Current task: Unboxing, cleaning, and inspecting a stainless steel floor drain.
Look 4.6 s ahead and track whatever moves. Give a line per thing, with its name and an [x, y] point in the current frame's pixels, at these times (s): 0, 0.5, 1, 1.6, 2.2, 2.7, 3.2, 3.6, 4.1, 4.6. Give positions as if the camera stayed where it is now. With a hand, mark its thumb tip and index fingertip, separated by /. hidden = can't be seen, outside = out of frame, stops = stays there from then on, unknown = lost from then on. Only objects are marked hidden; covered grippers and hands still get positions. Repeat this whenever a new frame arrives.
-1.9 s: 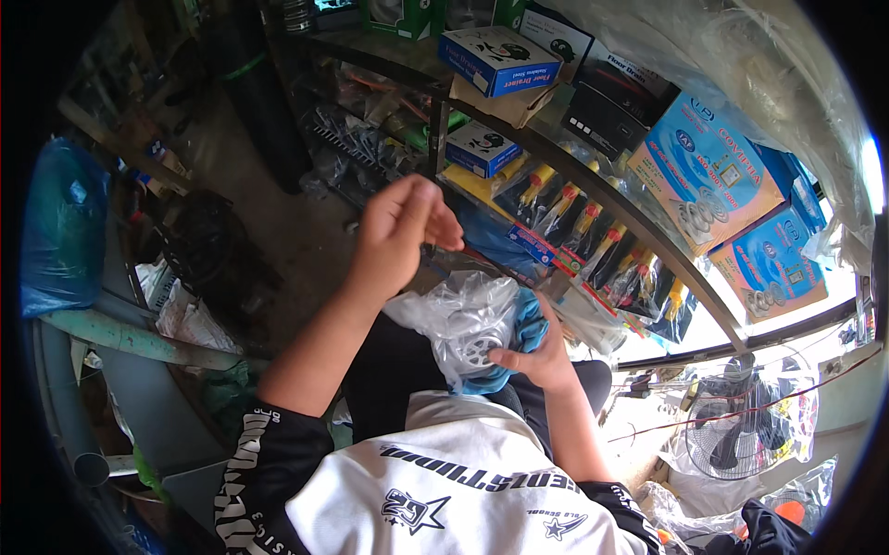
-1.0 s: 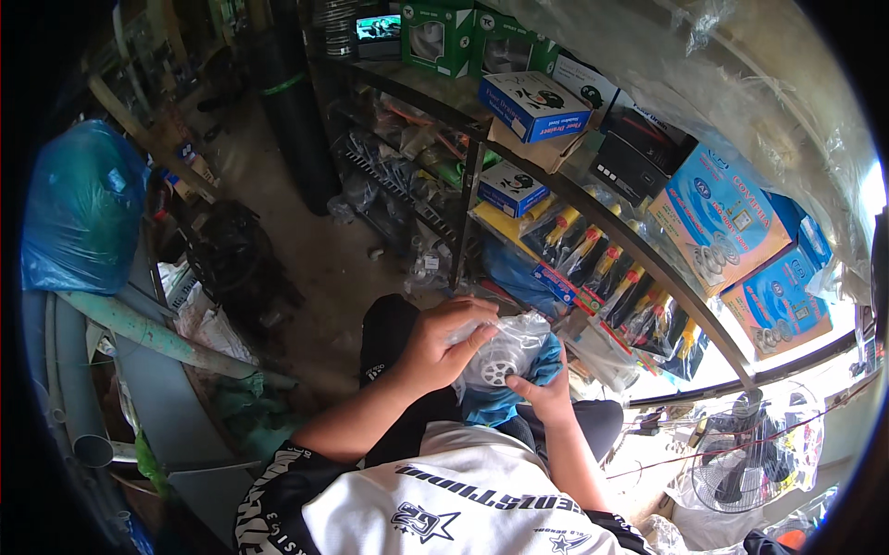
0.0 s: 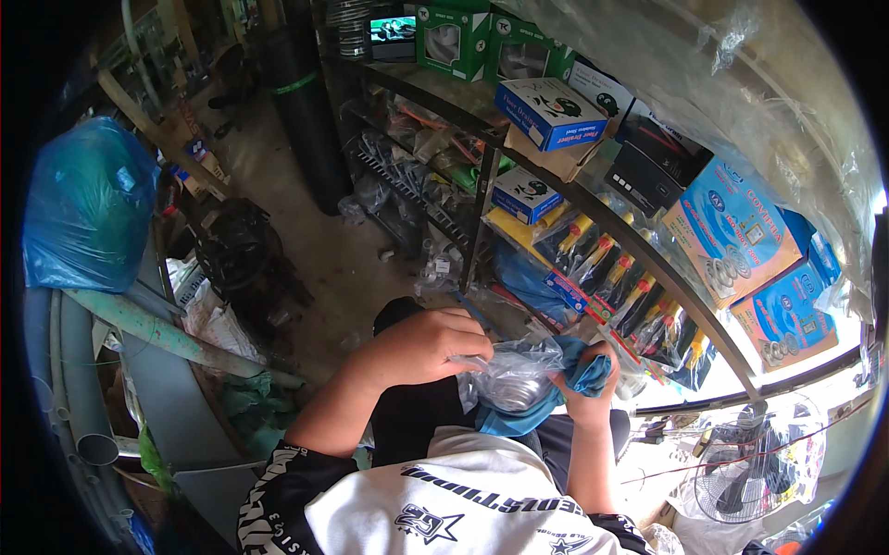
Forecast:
steel floor drain in clear plastic bag: [511, 384] [510, 371] [474, 399] [462, 383] [463, 369] [497, 347] [519, 351] [525, 349] [553, 344] [541, 356]
blue cloth with yellow trim: [553, 388] [542, 391] [521, 400] [502, 404] [508, 404] [551, 366] [574, 356] [592, 345] [612, 352] [629, 323]
left hand: [477, 373]/[483, 357] [492, 360]/[483, 342] [496, 388]/[489, 376] [475, 376]/[464, 362] [464, 368]/[445, 351] [440, 305]/[429, 300] [498, 339]/[504, 315] [473, 326]/[486, 333] [477, 358]/[494, 318] [496, 335]/[523, 329]
right hand: [546, 377]/[579, 367] [542, 365]/[570, 359] [523, 406]/[506, 367] [516, 399]/[494, 371] [521, 389]/[505, 368] [553, 348]/[565, 344] [582, 307]/[601, 315] [598, 306]/[613, 307] [622, 322]/[638, 322] [666, 287]/[672, 286]

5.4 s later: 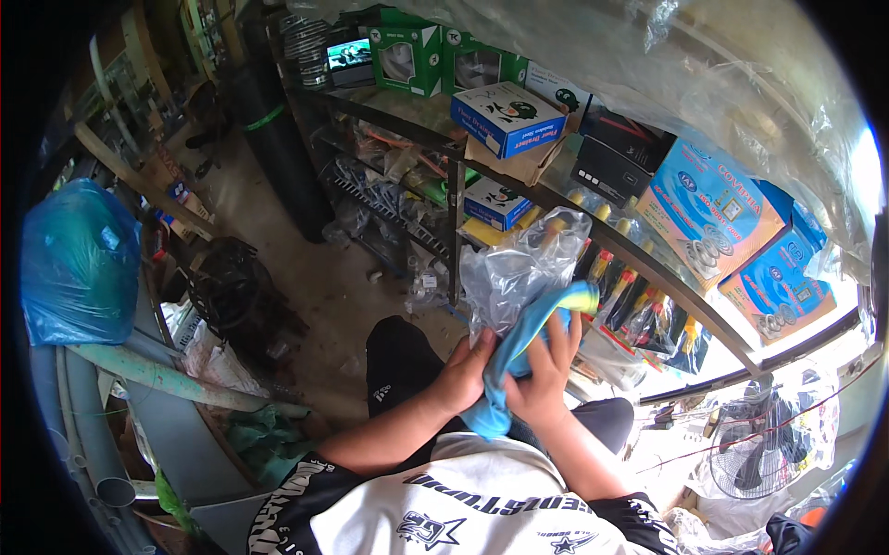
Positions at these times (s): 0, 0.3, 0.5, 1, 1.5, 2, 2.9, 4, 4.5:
steel floor drain in clear plastic bag: [507, 294] [514, 302] [503, 289] [498, 303] [508, 306] [512, 352] [558, 307] [486, 282] [472, 258]
blue cloth with yellow trim: [520, 347] [541, 341] [516, 343] [521, 343] [520, 357] [564, 355] [538, 387] [507, 367] [500, 353]
left hand: [484, 329]/[515, 322] [492, 332]/[526, 328] [477, 325]/[514, 321] [477, 333]/[517, 338] [484, 344]/[523, 349] [474, 337]/[518, 338] [480, 286]/[464, 249] [478, 320]/[503, 297] [471, 309]/[492, 285]
right hand: [499, 364]/[524, 321] [528, 328]/[558, 290] [498, 352]/[524, 310] [512, 341]/[525, 310] [507, 355]/[532, 323] [546, 353]/[564, 281] [562, 359]/[568, 313] [488, 403]/[478, 332] [491, 379]/[484, 305]

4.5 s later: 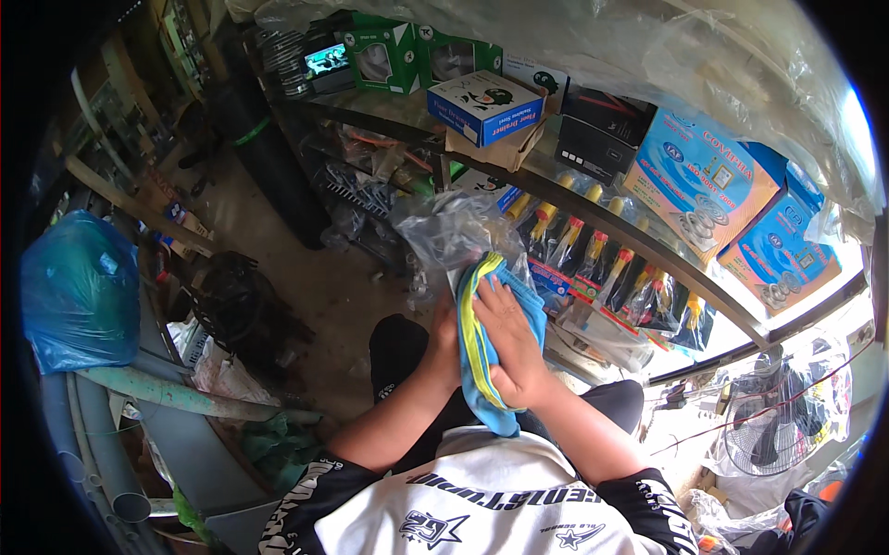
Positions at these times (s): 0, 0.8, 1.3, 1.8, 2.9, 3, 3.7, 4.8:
steel floor drain in clear plastic bag: [456, 250] [512, 307] [505, 313] [508, 384] [561, 356] [558, 356] [538, 301] [497, 298]
blue cloth with yellow trim: [490, 344] [537, 319] [539, 328] [555, 361] [594, 385] [592, 381] [563, 353] [594, 333]
left hand: [459, 302]/[480, 275] [527, 359]/[533, 315] [503, 380]/[526, 325] [491, 384]/[528, 362] [528, 393]/[546, 347] [535, 388]/[546, 348] [535, 332]/[502, 287] [458, 304]/[532, 277]
right hand: [483, 371]/[471, 297] [547, 280]/[531, 241] [535, 274]/[563, 222] [538, 327]/[532, 310] [620, 325]/[616, 323] [626, 323]/[620, 321] [584, 329]/[583, 322] [635, 319]/[617, 287]

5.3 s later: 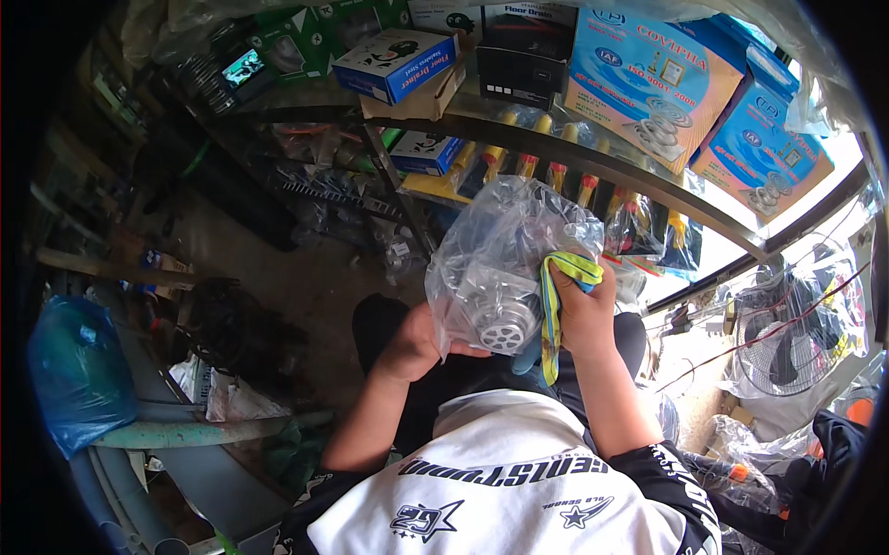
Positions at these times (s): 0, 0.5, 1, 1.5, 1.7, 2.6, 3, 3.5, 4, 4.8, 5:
steel floor drain in clear plastic bag: [500, 298] [519, 303] [514, 300] [515, 315] [512, 322] [510, 313] [510, 326] [509, 320] [493, 316] [466, 347] [462, 341]
blue cloth with yellow trim: [556, 305] [573, 318] [560, 322] [561, 325] [561, 327] [579, 311] [568, 324] [603, 297] [551, 329] [564, 331] [527, 362]
left hand: [442, 326]/[471, 290] [406, 300]/[407, 285] [484, 354]/[473, 317] [504, 373]/[486, 305] [498, 371]/[480, 300] [452, 343]/[454, 307] [490, 368]/[489, 317] [471, 366]/[483, 332] [454, 350]/[481, 306] [411, 322]/[455, 315] [406, 311]/[452, 302]
right hand: [545, 264]/[545, 257] [580, 266]/[576, 262] [572, 268]/[568, 266] [570, 270]/[565, 268] [568, 270]/[562, 267] [598, 247]/[590, 241] [584, 258]/[573, 250] [644, 239]/[629, 221] [545, 305]/[551, 247] [551, 337]/[562, 260] [536, 363]/[496, 269]

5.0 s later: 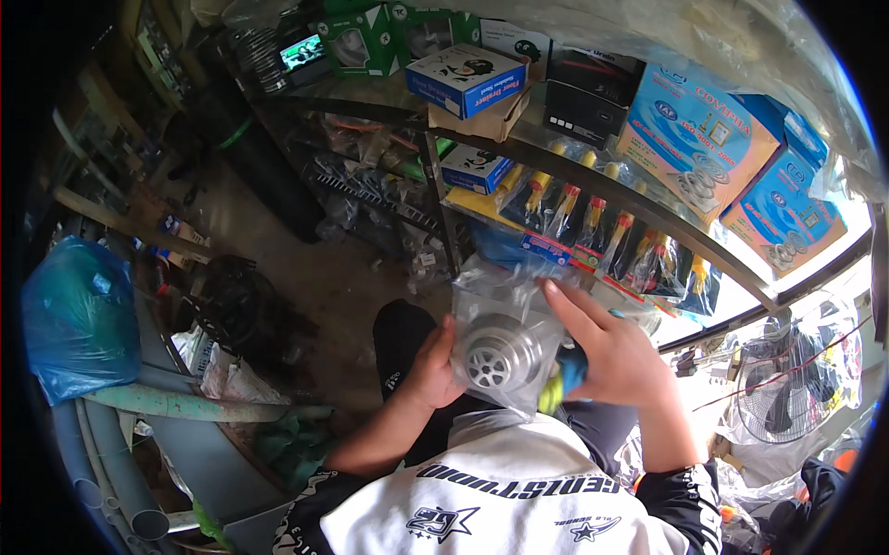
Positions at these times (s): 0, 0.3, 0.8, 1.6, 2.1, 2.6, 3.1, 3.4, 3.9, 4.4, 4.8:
steel floor drain in clear plastic bag: [500, 352] [510, 349] [532, 370] [510, 348] [523, 334] [528, 353] [513, 331] [506, 345] [449, 326] [381, 321] [337, 333]
blue cloth with yellow trim: [564, 377] hidden hidden hidden [519, 385] [558, 372] [527, 387] [538, 374] [525, 353] [523, 223] [511, 213]
left hand: [445, 318]/[490, 315] [473, 369]/[500, 324] [500, 406]/[515, 339] [456, 306]/[475, 313] [464, 292]/[481, 298] [514, 354]/[514, 300] [495, 346]/[494, 298] [502, 391]/[502, 300] [441, 350]/[439, 306] [357, 347]/[366, 311] [321, 368]/[322, 329]
right hand: [567, 381]/[553, 288] [539, 364]/[548, 289] [530, 368]/[551, 343] [514, 362]/[519, 297] [510, 383]/[535, 304] [565, 357]/[561, 327] [527, 371]/[514, 336] [541, 354]/[527, 341] [531, 326]/[524, 293] [473, 131]/[508, 85] [465, 114]/[480, 83]

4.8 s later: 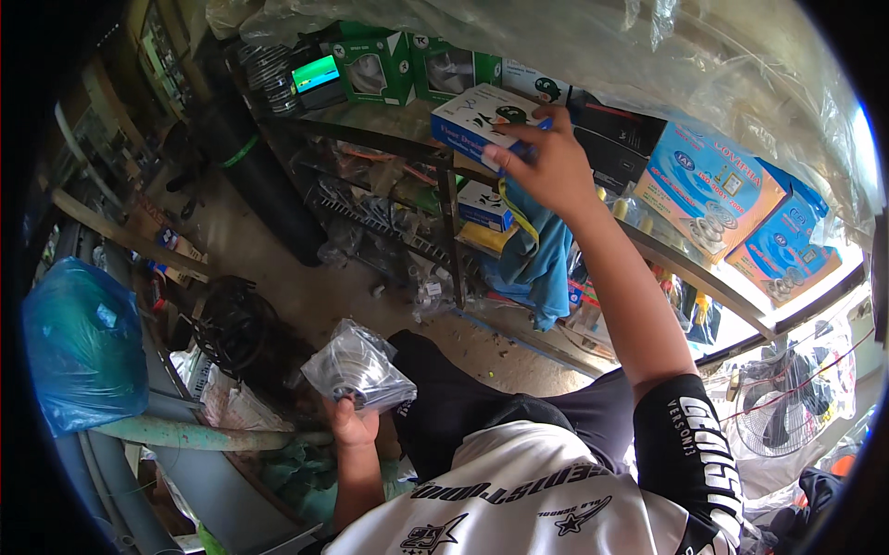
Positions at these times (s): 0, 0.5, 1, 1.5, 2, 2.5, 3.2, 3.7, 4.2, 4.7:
steel floor drain in clear plastic bag: [356, 370] [355, 361] [372, 319] [407, 290] [453, 362] [445, 371] [463, 387] [463, 394] [478, 400] [468, 400]
blue cloth with yellow trim: [533, 257] [553, 263] [556, 289] [564, 380] [580, 385] [592, 390] [597, 391] [592, 399] [604, 395] [586, 408]
blue and white Floor Drainer box: [486, 125] [483, 143] [486, 225] [525, 313] [555, 331] [560, 342] [560, 349] [541, 364] [556, 369] [540, 374]
left hand: [341, 406]/[339, 366] [331, 389]/[339, 361] [342, 362]/[353, 312] [409, 328]/[380, 274] [441, 414]/[463, 349] [426, 411]/[465, 336] [450, 423]/[470, 357] [457, 430]/[472, 347] [474, 429]/[487, 376] [479, 405]/[484, 371]
right hand: [491, 156]/[505, 124] [517, 150]/[575, 127] [529, 196]/[541, 170] [578, 299]/[568, 275] [606, 325]/[597, 281] [607, 335]/[601, 281] [614, 342]/[611, 288] [588, 365]/[583, 312] [598, 358]/[594, 310] [579, 377]/[577, 325]

